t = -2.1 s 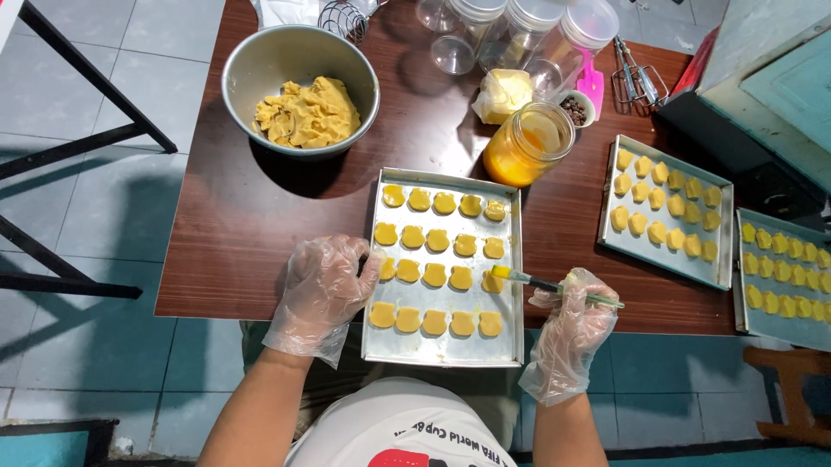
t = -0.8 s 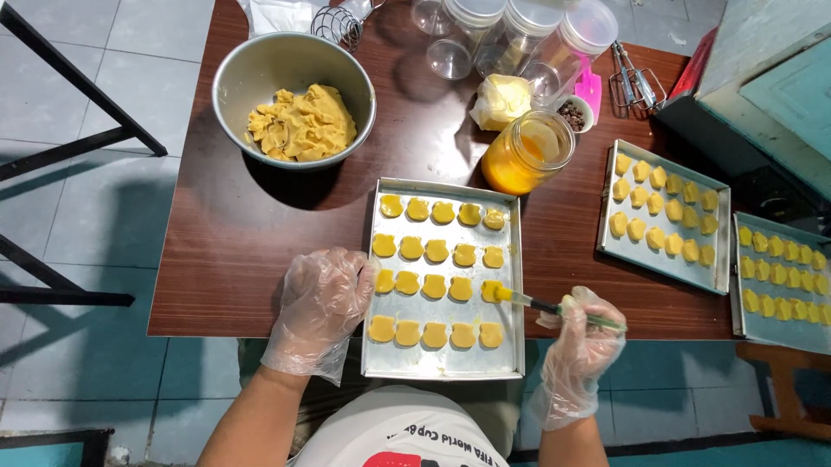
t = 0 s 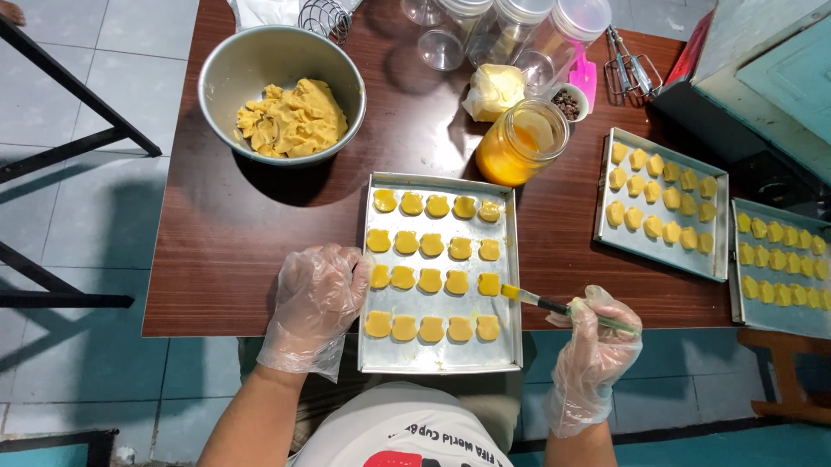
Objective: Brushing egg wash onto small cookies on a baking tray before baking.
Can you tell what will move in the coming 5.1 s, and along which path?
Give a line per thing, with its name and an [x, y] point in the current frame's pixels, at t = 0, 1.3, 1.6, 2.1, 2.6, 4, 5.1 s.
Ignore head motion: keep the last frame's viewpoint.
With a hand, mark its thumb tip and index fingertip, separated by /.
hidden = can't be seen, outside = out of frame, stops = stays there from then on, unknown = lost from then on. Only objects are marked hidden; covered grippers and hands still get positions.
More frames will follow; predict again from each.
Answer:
pastry brush with yellow bristles and green handle: [566, 310] [571, 299] [547, 287] [550, 284] [590, 289] [572, 300] [573, 288]
right hand: [579, 307]/[593, 308] [581, 296]/[598, 299] [563, 283]/[573, 286] [568, 278]/[580, 268] [618, 284]/[646, 274] [589, 296]/[600, 297] [595, 278]/[629, 258]

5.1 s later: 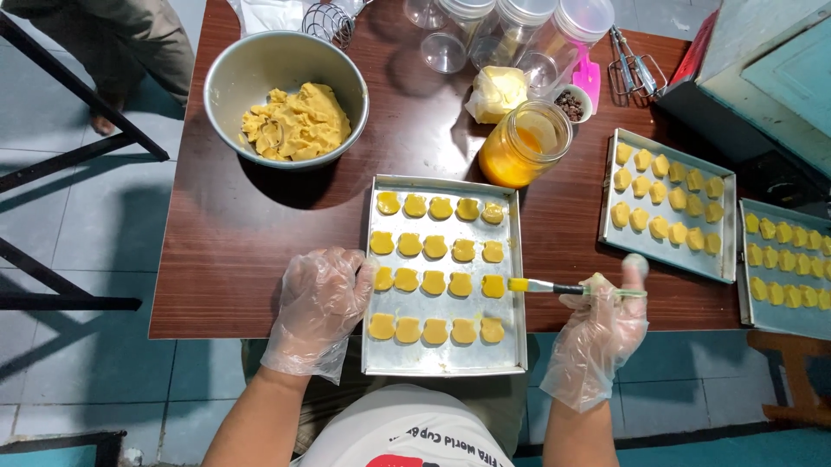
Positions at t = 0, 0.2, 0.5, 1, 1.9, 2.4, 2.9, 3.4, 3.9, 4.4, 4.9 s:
pastry brush with yellow bristles and green handle: [576, 289] [569, 299] [552, 296] [550, 300] [546, 308] [569, 304] [559, 295] [550, 297] [574, 301] [550, 295] [551, 301]
right hand: [598, 279]/[633, 259] [590, 292]/[596, 287] [565, 292]/[574, 286] [564, 299]/[574, 293] [557, 308]/[572, 301] [587, 303]/[596, 301] [576, 289]/[589, 292] [567, 292]/[579, 292] [587, 295]/[605, 296] [563, 289]/[578, 290] [566, 300]/[577, 296]

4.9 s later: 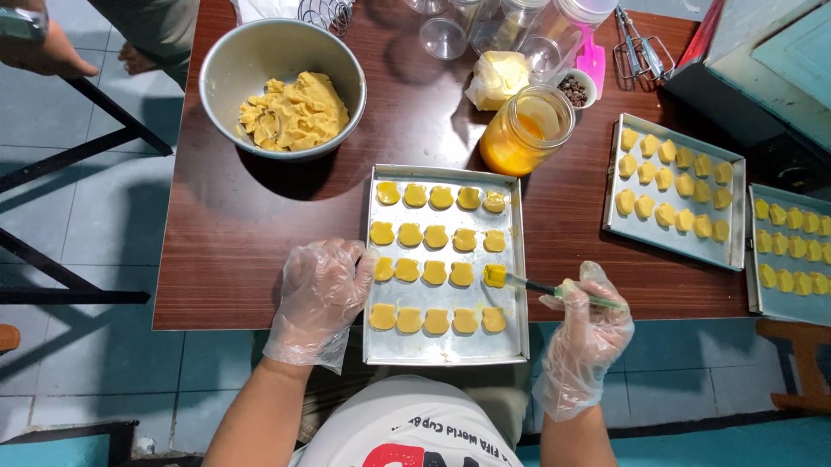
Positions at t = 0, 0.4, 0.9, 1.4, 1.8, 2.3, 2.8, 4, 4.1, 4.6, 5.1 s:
pastry brush with yellow bristles and green handle: [554, 291] [568, 297] [551, 297] [560, 287] [575, 290] [553, 288] [570, 268] [575, 273] [572, 270] stops
right hand: [569, 289]/[582, 286] [580, 295]/[596, 290] [564, 294]/[577, 290] [577, 285]/[587, 285] [592, 288]/[604, 289] [569, 285]/[583, 283] [591, 263]/[600, 263] [604, 258]/[613, 242] [602, 257]/[610, 239] [593, 246]/[597, 239] [606, 245]/[599, 236]

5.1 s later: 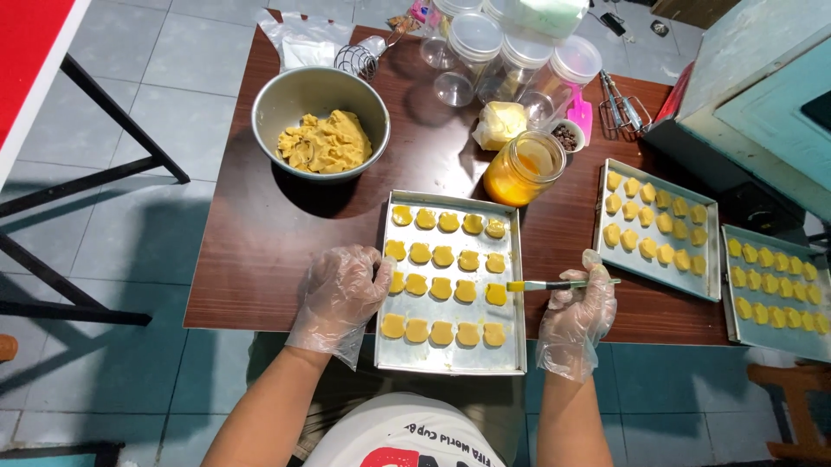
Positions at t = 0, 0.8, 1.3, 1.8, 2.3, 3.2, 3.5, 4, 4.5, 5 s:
pastry brush with yellow bristles and green handle: [564, 284] [552, 280] [559, 281] [562, 288] [557, 291] [547, 307] [559, 314] [538, 320] [548, 320] [578, 329]
right hand: [596, 266]/[590, 259] [562, 269]/[578, 247] [568, 269]/[583, 252] [569, 277]/[587, 260] [570, 283]/[583, 262] [561, 306]/[558, 297] [570, 313]/[568, 309] [547, 321]/[548, 317] [564, 322]/[562, 318] [590, 331]/[592, 332]

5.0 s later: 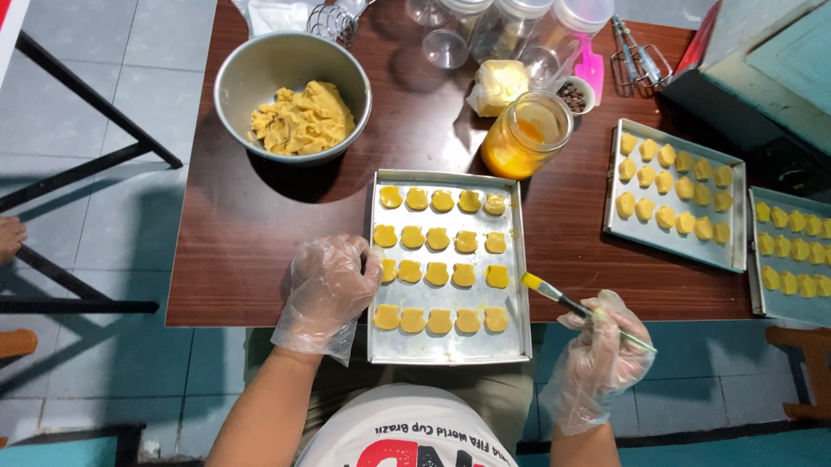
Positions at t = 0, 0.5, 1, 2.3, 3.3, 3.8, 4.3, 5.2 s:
pastry brush with yellow bristles and green handle: [587, 313] [494, 335] [624, 188] [585, 138] [581, 145] [588, 146] [599, 154] [614, 223]
right hand: [601, 314]/[603, 316] [506, 345]/[508, 343] [646, 191]/[636, 191] [607, 130]/[602, 135] [587, 151]/[603, 146] [605, 149]/[615, 144] [615, 166]/[628, 156] [667, 236]/[650, 224]

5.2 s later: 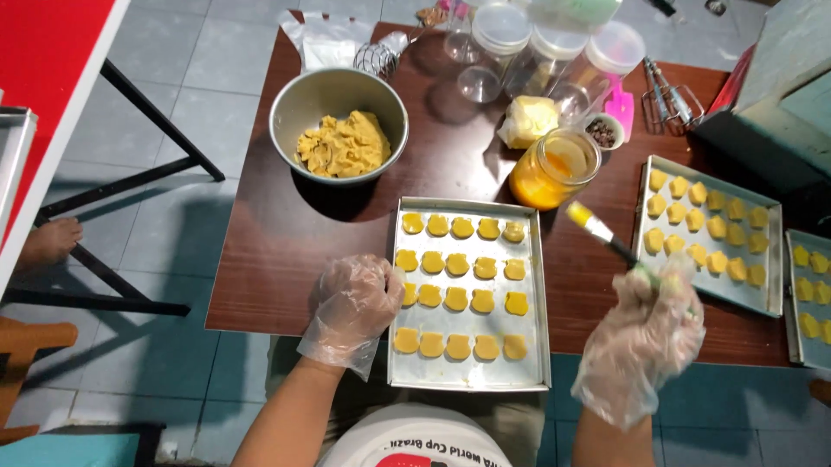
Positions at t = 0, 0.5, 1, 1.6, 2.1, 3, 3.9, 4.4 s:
pastry brush with yellow bristles and green handle: [632, 259] [545, 348] [461, 355] [487, 359] [467, 358] [489, 363] [463, 370] [484, 364]
right hand: [686, 275]/[669, 263] [581, 361]/[581, 348] [495, 376]/[491, 358] [521, 380]/[518, 368] [500, 379]/[497, 366] [524, 386]/[522, 376] [502, 390]/[494, 379] [520, 379]/[514, 369]

